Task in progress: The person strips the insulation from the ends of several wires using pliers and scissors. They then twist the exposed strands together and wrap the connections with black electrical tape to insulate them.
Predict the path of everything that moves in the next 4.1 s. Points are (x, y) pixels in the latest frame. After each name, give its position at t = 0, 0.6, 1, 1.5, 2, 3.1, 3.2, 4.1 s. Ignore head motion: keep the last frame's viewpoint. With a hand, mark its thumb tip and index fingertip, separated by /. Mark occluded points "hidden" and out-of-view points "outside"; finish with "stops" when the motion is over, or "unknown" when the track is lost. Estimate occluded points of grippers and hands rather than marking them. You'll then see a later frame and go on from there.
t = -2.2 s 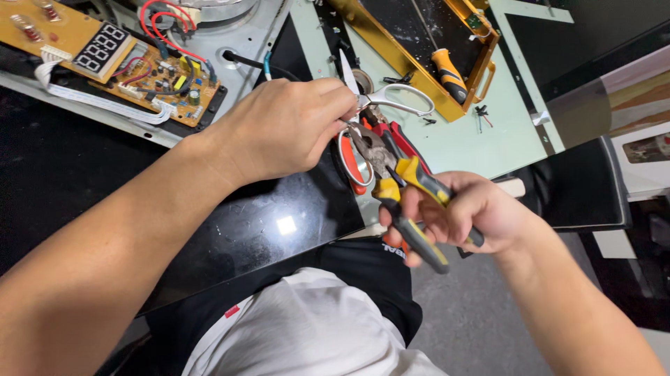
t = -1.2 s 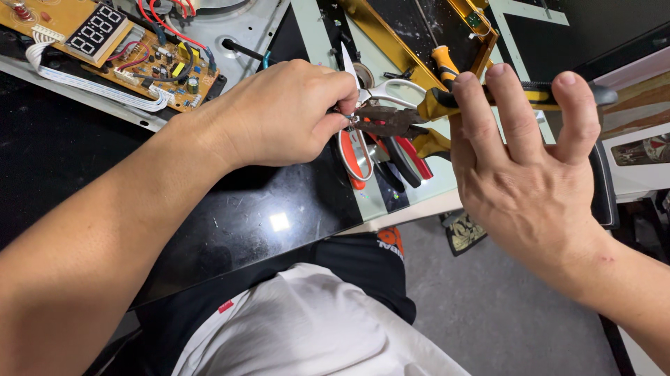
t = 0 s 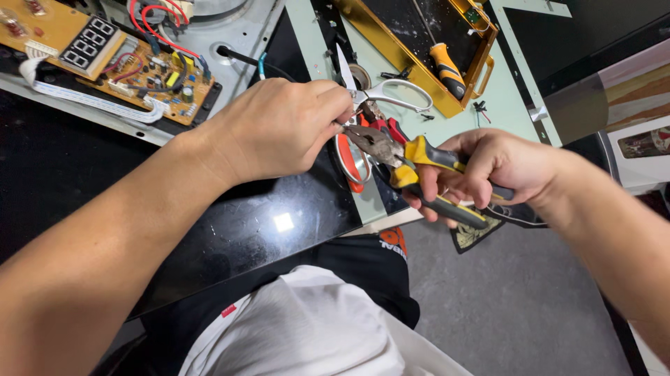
yellow and black pliers: (417, 167) (444, 155) (425, 164) (419, 154) (419, 142) (408, 171) (403, 173) (419, 134)
black power cord with spliced wires: (339, 124) (339, 110) (338, 110) (341, 119) stops
left hand: (338, 129)/(337, 117) (344, 125)/(322, 112) (340, 115)/(340, 97) (343, 124)/(325, 119) (342, 132)/(329, 123) (337, 136)/(331, 129) (340, 130)/(331, 120) (342, 130)/(333, 120)
right hand: (487, 193)/(432, 198) (448, 217)/(429, 174) (436, 216)/(430, 172) (448, 195)/(433, 157) (448, 175)/(443, 139) (448, 215)/(411, 197) (445, 217)/(404, 196) (444, 147)/(449, 128)

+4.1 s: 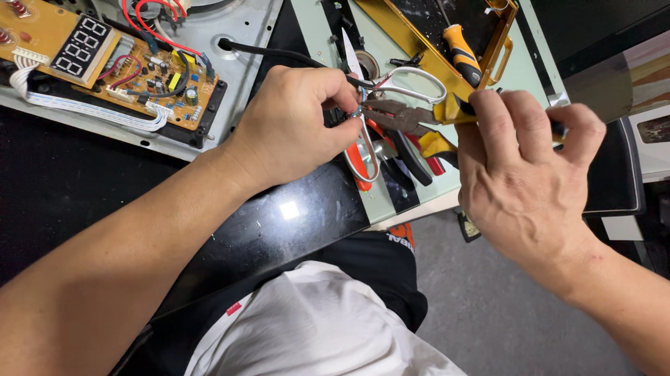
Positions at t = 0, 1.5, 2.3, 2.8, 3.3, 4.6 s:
yellow and black pliers: (440, 125) (442, 128) (454, 131) (451, 121) (418, 161) (428, 152)
left hand: (356, 120)/(346, 109) (363, 123)/(357, 111) (363, 120)/(356, 108) (363, 122)/(360, 107) (359, 121)/(350, 107) (359, 118)/(354, 105)
right hand: (467, 139)/(474, 120) (472, 150)/(471, 116) (493, 173)/(475, 130) (477, 141)/(483, 115) (471, 216)/(423, 197) (464, 205)/(434, 184)

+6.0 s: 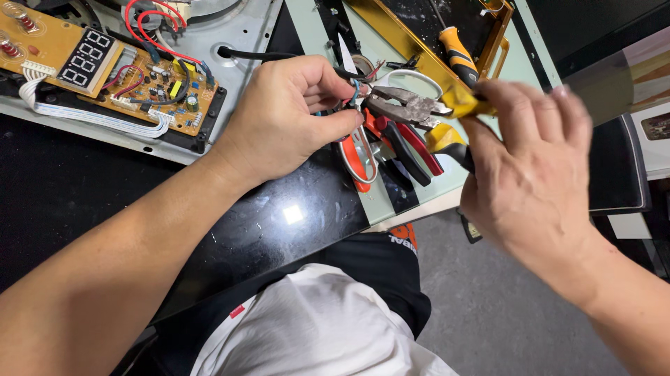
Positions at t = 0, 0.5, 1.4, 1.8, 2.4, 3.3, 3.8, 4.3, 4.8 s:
yellow and black pliers: (448, 118) (451, 110) (455, 123) (449, 114) (448, 136) (429, 159) (455, 122) (448, 116) (458, 110)
left hand: (357, 115)/(350, 103) (358, 120)/(345, 106) (358, 119)/(350, 103) (358, 122)/(350, 106) (356, 120)/(348, 104) (349, 124)/(336, 108) (355, 125)/(341, 107) stops
right hand: (489, 157)/(471, 113) (487, 128)/(488, 109) (492, 166)/(471, 124) (484, 144)/(475, 106) (480, 194)/(451, 157) (470, 207)/(437, 190) (493, 161)/(474, 117) (497, 152)/(478, 120) (499, 138)/(494, 101)

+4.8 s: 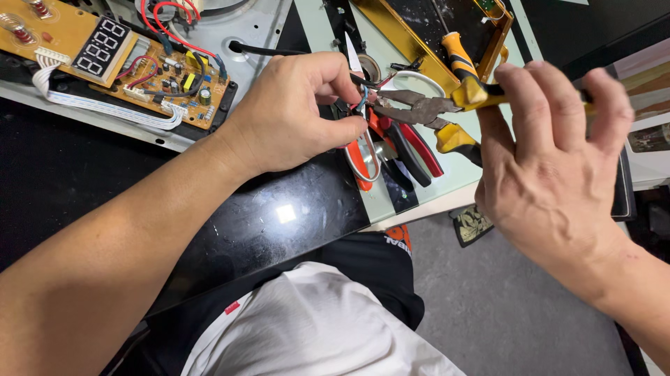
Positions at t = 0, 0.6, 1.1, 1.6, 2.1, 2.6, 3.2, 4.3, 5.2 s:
yellow and black pliers: (461, 113) (452, 115) (433, 149) (458, 122) (459, 121) (454, 111) (451, 117) (448, 118) (464, 122)
right hand: (500, 142)/(496, 105) (490, 141)/(498, 109) (467, 209)/(435, 181) (495, 155)/(481, 113) (499, 153)/(505, 122) (505, 143)/(515, 110) (495, 146)/(499, 122) (490, 144)/(495, 127) (498, 167)/(478, 122)

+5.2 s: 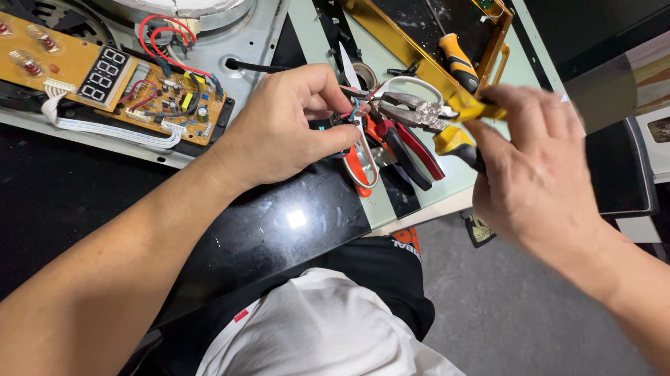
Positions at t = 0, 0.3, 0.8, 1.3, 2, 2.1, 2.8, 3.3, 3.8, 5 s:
yellow and black pliers: (459, 121) (451, 127) (444, 127) (430, 158) (439, 142) (431, 150) (434, 135) (418, 129) (415, 111) (415, 111)
black power cord with spliced wires: (353, 110) (352, 111) (353, 112) (351, 111) (354, 112) (351, 113) (309, 159) (293, 158) (291, 165) (255, 157)
left hand: (352, 136)/(340, 115) (352, 134)/(339, 117) (357, 136)/(343, 119) (350, 134)/(335, 118) (351, 135)/(334, 120) (348, 136)/(331, 120) (323, 176)/(304, 158) (305, 170)/(290, 163) (293, 200)/(280, 166) (241, 177)/(233, 163)
right hand: (497, 164)/(474, 121) (489, 157)/(477, 125) (487, 169)/(473, 129) (472, 221)/(426, 188) (481, 177)/(458, 147) (475, 192)/(439, 164) (458, 182)/(446, 150) (435, 167)/(434, 144) (405, 151)/(411, 119) (276, 160)/(259, 135)

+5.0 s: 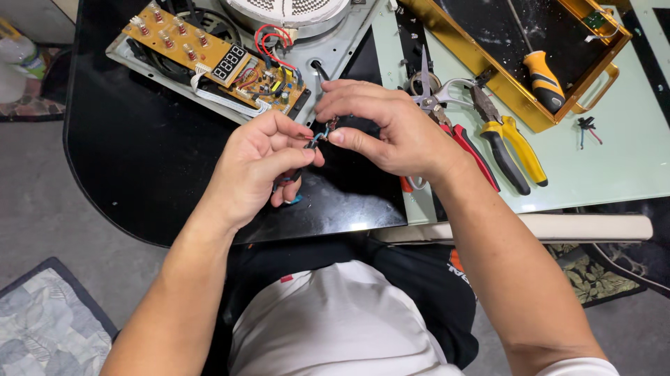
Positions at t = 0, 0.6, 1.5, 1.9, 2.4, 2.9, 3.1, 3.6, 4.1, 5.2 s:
black power cord with spliced wires: (318, 137) (313, 145) (316, 148) (313, 153) (310, 156) (315, 145) (320, 141) (323, 142) (329, 139) (331, 143)
roll of black electrical tape: (424, 85) (424, 85) (424, 85) (424, 85) (424, 85) (424, 85) (424, 85) (424, 85) (424, 85) (460, 35)
left hand: (306, 150)/(304, 141) (309, 168)/(304, 144) (311, 170)/(312, 148) (310, 170)/(309, 154) (310, 170)/(307, 157) (315, 163)/(304, 142) (315, 151)/(303, 141) (317, 147)/(309, 140) (323, 146)/(315, 140) (321, 145)/(307, 105)
right hand: (332, 141)/(324, 121) (319, 160)/(313, 139) (323, 165)/(321, 146) (320, 164)/(320, 148) (316, 163)/(322, 155) (326, 156)/(325, 135) (328, 151)/(328, 134) (328, 154)/(330, 136) (334, 147)/(336, 131) (470, 20)/(480, 11)

